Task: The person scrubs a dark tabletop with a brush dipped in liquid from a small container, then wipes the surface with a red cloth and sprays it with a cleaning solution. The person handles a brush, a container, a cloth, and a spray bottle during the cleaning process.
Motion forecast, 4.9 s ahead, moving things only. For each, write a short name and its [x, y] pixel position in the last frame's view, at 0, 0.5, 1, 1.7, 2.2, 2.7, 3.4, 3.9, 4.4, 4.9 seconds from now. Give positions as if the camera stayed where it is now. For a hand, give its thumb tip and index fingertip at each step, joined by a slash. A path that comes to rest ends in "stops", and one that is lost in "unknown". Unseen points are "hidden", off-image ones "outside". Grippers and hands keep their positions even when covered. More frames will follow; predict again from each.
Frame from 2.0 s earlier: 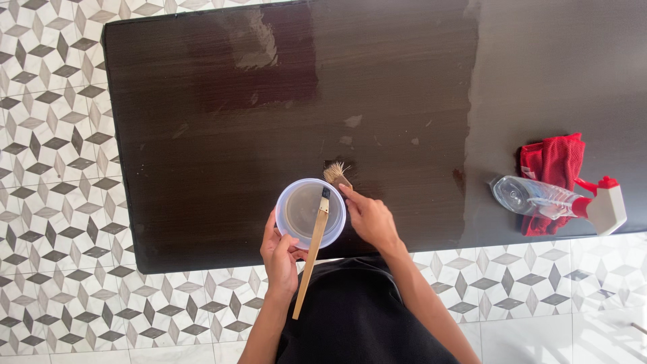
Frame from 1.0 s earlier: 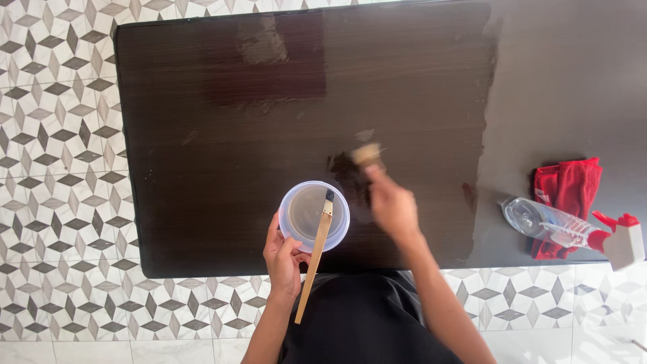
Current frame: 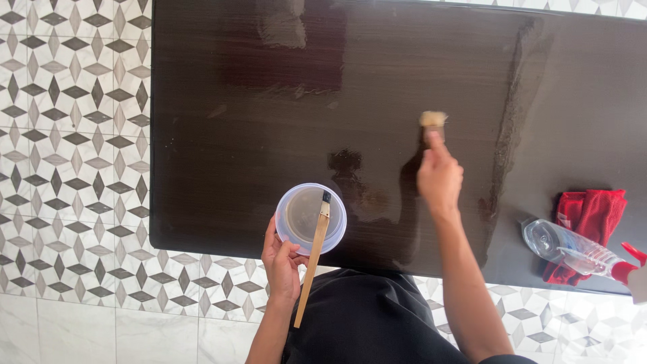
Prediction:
translucent plastic container: [310, 218] [313, 221] [314, 220] [342, 248] [341, 291] [327, 320] [327, 324] [302, 303] [298, 267] [296, 223]
wide brush with orange-tipped handle: [434, 130] [398, 119] [372, 106] [361, 260] [406, 304] [403, 312] [453, 308] [447, 281] [386, 262] [352, 242]
long wooden brush with black bristles: [313, 259] [318, 261] [320, 260] [334, 287] [332, 331] [324, 359] [323, 363] [301, 343] [292, 308] [286, 263]
left hand: [296, 246]/[280, 212] [298, 250]/[281, 218] [300, 250]/[282, 218] [321, 269]/[313, 230] [319, 314]/[309, 275] [309, 348]/[296, 309] [309, 354]/[296, 313] [284, 334]/[269, 295] [279, 295]/[269, 255] [275, 245]/[267, 210]
right hand: [427, 150]/[429, 130] [397, 141]/[398, 122] [377, 129]/[371, 106] [378, 281]/[369, 261] [418, 333]/[413, 310] [409, 331]/[404, 312] [448, 330]/[453, 310] [444, 304]/[447, 284] [393, 287]/[388, 265] [359, 262]/[355, 245]

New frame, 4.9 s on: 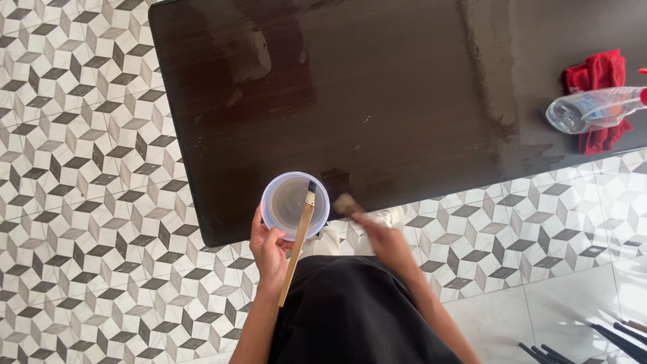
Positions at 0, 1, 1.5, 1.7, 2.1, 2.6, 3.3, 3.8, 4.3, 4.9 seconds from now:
translucent plastic container: [295, 205] [288, 197] [288, 196] [287, 198] [282, 202] [280, 200] [275, 212] [272, 213] [274, 215] [283, 215]
wide brush with orange-tipped handle: [354, 211] [334, 178] [343, 140] [341, 138] [330, 133] [312, 106] [267, 94] [270, 101] [298, 120] [334, 176]
long wooden brush with black bristles: [297, 245] [293, 233] [294, 232] [293, 235] [291, 239] [292, 236] [289, 246] [288, 248] [289, 249] [292, 252]
left hand: [281, 230]/[266, 201] [275, 221]/[259, 196] [277, 225]/[260, 198] [276, 225]/[258, 200] [273, 231]/[252, 206] [272, 229]/[250, 206] [269, 238]/[246, 222] [269, 241]/[244, 227] [270, 244]/[245, 227] [274, 246]/[254, 223]
right hand: [366, 228]/[358, 213] [354, 188]/[347, 172] [355, 154]/[344, 139] [356, 162]/[344, 147] [351, 147]/[336, 135] [322, 123]/[312, 108] [277, 107]/[269, 99] [280, 110]/[272, 103] [309, 135]/[301, 130] [348, 198]/[342, 201]

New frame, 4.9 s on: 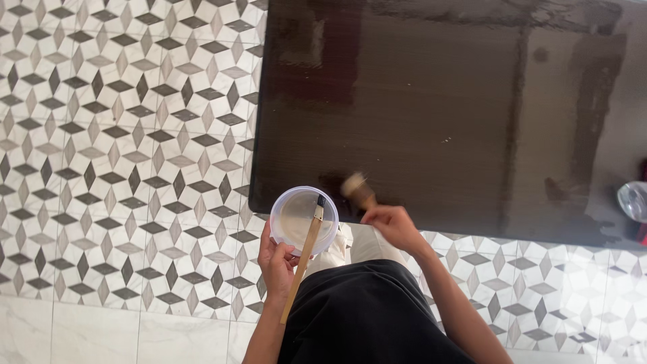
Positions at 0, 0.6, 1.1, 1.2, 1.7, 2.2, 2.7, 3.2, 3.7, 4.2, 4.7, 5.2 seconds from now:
translucent plastic container: [304, 220] [312, 251] [316, 297] [320, 304] [333, 322] [346, 312] [359, 268] [369, 233] [389, 199] [398, 182] stops
wide brush with orange-tipped handle: [363, 196] [375, 246] [411, 274] [432, 277] [409, 281] [444, 269] [468, 237] [481, 191] [502, 142] [515, 97] [557, 52] [496, 39]
long wooden brush with black bristles: [303, 259] [305, 288] [308, 332] [310, 339] [323, 357] [336, 346] [344, 306] [355, 270] [379, 241] [387, 225] stops
left hand: [289, 248]/[274, 218] [294, 274]/[284, 237] [296, 321]/[288, 279] [298, 326]/[290, 284] [311, 344]/[304, 301] [324, 332]/[315, 291] [334, 287]/[326, 246] [343, 253]/[336, 214] [364, 224]/[353, 186] [372, 204]/[358, 172] stops
right hand: [370, 221]/[363, 223] [384, 270]/[379, 270] [408, 299]/[402, 299] [427, 298]/[419, 295] [403, 305]/[397, 305] [430, 288]/[425, 287] [450, 252]/[448, 254] [467, 216]/[462, 213] [484, 169]/[482, 168] [493, 128]/[491, 124] [526, 81]/[525, 74] [471, 72]/[467, 66]

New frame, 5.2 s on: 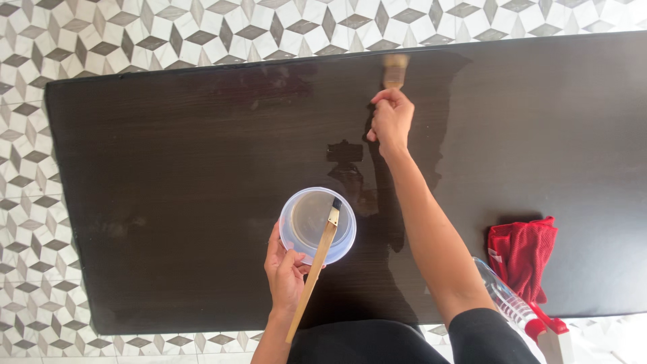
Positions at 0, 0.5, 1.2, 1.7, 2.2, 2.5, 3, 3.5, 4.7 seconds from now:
translucent plastic container: [317, 225] [314, 224] [356, 284] [405, 270] [463, 230] [518, 203] [497, 210] outside outside
wide brush with orange-tipped handle: [394, 76] [340, 167] [370, 294] [412, 284] [463, 248] [510, 217] [486, 217] outside outside
long wooden brush with black bristles: [314, 270] [311, 267] [331, 327] [352, 321] [390, 284] [450, 226] [467, 197] outside outside
red cloth: [522, 258] [522, 258] [522, 258] [522, 258] [522, 258] [522, 258] [522, 258] [403, 225] [363, 293]
left hand: [298, 253]/[285, 220] [297, 251]/[282, 216] [327, 293]/[324, 250] [360, 291]/[361, 236] [384, 290]/[390, 234] [378, 312]/[376, 322] [430, 275]/[437, 243] [411, 265]/[403, 231] [339, 304]/[342, 275]
right hand: [382, 106]/[375, 102] [352, 206]/[353, 188] [399, 288]/[398, 263] [462, 307]/[461, 257] [573, 312]/[562, 254] [592, 282]/[595, 241] [507, 254]/[508, 245] [427, 254]/[437, 238] [380, 323]/[380, 291]

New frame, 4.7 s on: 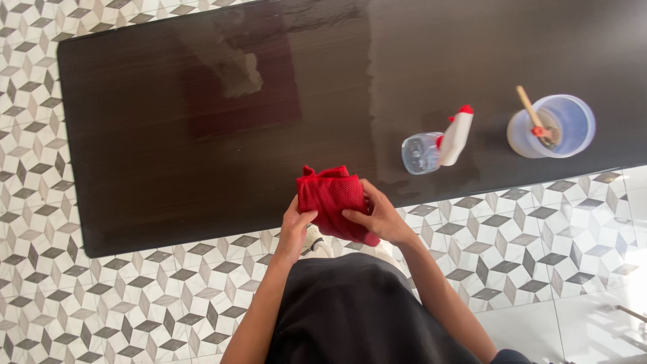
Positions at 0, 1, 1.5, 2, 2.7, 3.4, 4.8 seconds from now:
red cloth: [335, 204] [269, 122] outside outside [277, 55] [278, 57] outside
left hand: [314, 212]/[316, 191] [336, 206]/[344, 195] [327, 197]/[324, 181] [214, 90]/[204, 79] [246, 178]/[250, 178] [250, 116]/[241, 112] [334, 153]/[327, 138]
right hand: [344, 213]/[344, 190] [349, 204]/[356, 198] [381, 164]/[378, 163] [474, 8]/[472, 14] [407, 150]/[401, 154] [381, 93]/[391, 83] [379, 114]/[385, 103]

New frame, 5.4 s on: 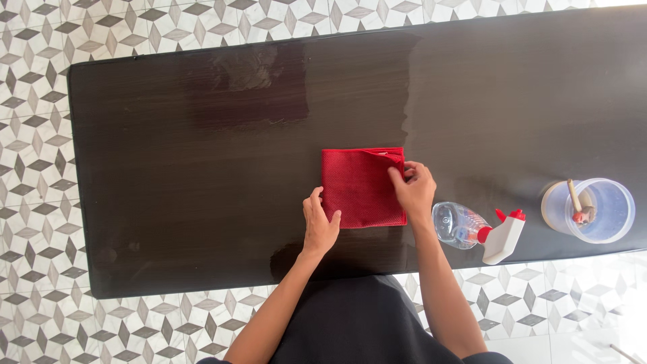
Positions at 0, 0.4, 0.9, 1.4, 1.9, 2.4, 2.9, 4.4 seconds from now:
red cloth: [364, 187] [366, 186] [337, 217] [337, 220] [308, 243] [282, 262] [274, 275] [263, 317]
clear spray bottle with white and red trigger: [474, 231] [474, 231] [474, 231] [474, 231] [428, 250] [393, 259] [361, 250] [400, 324]
left hand: [339, 212]/[321, 187] [339, 198]/[330, 189] [314, 210]/[321, 202] [325, 233]/[304, 202] [277, 246]/[294, 235] [250, 267]/[267, 254] [242, 282]/[259, 269] [223, 331]/[243, 311]
right hand: [392, 170]/[405, 166] [399, 170]/[416, 150] [335, 224]/[335, 205] [467, 232]/[515, 232] [417, 225]/[422, 200] [364, 229]/[370, 226] [334, 226]/[341, 224] [384, 295]/[387, 284]

